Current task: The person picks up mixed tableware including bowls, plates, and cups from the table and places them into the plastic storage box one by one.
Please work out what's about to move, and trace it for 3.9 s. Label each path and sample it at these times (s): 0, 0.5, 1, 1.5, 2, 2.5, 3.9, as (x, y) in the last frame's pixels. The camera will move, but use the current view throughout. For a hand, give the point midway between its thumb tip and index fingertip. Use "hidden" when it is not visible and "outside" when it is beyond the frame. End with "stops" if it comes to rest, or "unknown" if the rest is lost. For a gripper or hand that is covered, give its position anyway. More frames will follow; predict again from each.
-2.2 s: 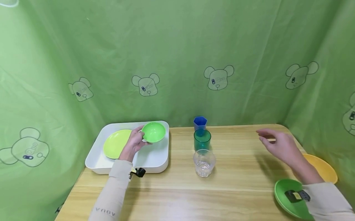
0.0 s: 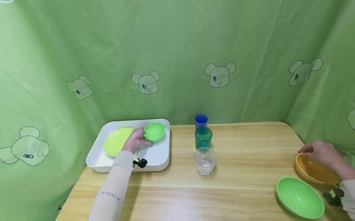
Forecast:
orange plastic bowl: hidden hidden (298, 159) (288, 150) (278, 141) (264, 135) (229, 128)
left hand: (156, 130) (154, 128) (155, 125) (158, 122) (162, 121) (165, 122) (175, 122)

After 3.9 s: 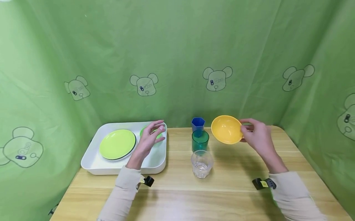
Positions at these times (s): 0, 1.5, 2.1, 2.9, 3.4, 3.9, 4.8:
orange plastic bowl: (227, 130) (199, 128) (195, 129) (189, 130) (176, 126) (164, 126) (153, 128)
left hand: (172, 124) (189, 124) (191, 125) (186, 126) (174, 124) (163, 124) (153, 127)
right hand: (248, 124) (220, 122) (215, 122) (210, 124) (211, 126) (218, 133) (242, 142)

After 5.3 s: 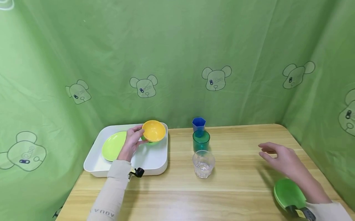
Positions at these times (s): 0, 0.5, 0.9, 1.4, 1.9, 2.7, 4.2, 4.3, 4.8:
green plastic bowl: (292, 196) (292, 196) (292, 196) (292, 196) (292, 196) (300, 199) (281, 168) (279, 166) (273, 159)
right hand: (265, 148) (285, 156) (293, 163) (302, 169) (306, 172) (308, 181) (300, 159) (299, 157) (294, 152)

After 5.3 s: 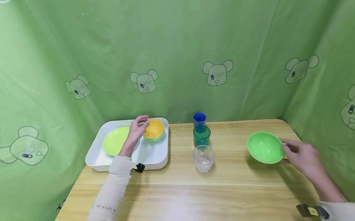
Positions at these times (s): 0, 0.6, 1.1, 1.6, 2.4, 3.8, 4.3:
green plastic bowl: (266, 147) (257, 141) (249, 135) (241, 132) (226, 126) (207, 127) (199, 129)
left hand: (158, 119) (162, 118) (165, 119) (167, 118) (172, 117) (189, 121) (194, 123)
right hand: (288, 142) (280, 135) (272, 130) (264, 126) (248, 119) (228, 121) (220, 123)

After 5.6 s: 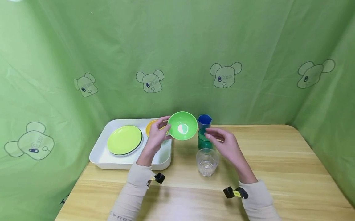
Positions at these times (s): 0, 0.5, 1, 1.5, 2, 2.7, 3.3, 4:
green plastic bowl: (183, 126) (167, 122) (157, 123) (156, 125) (157, 127) stops
left hand: (180, 121) (165, 119) (156, 120) (154, 122) (155, 122) (156, 122) (156, 124) (159, 123)
right hand: (215, 132) (214, 138) (219, 141) (225, 145) (224, 156) (220, 161) stops

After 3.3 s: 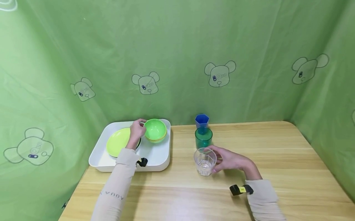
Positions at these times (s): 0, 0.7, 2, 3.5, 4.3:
clear faceted cup: (205, 161) (205, 161) (204, 152) (205, 137) (200, 131)
left hand: (154, 125) (156, 124) (153, 121) (164, 123) (174, 125)
right hand: (216, 160) (215, 161) (215, 151) (214, 137) (210, 129)

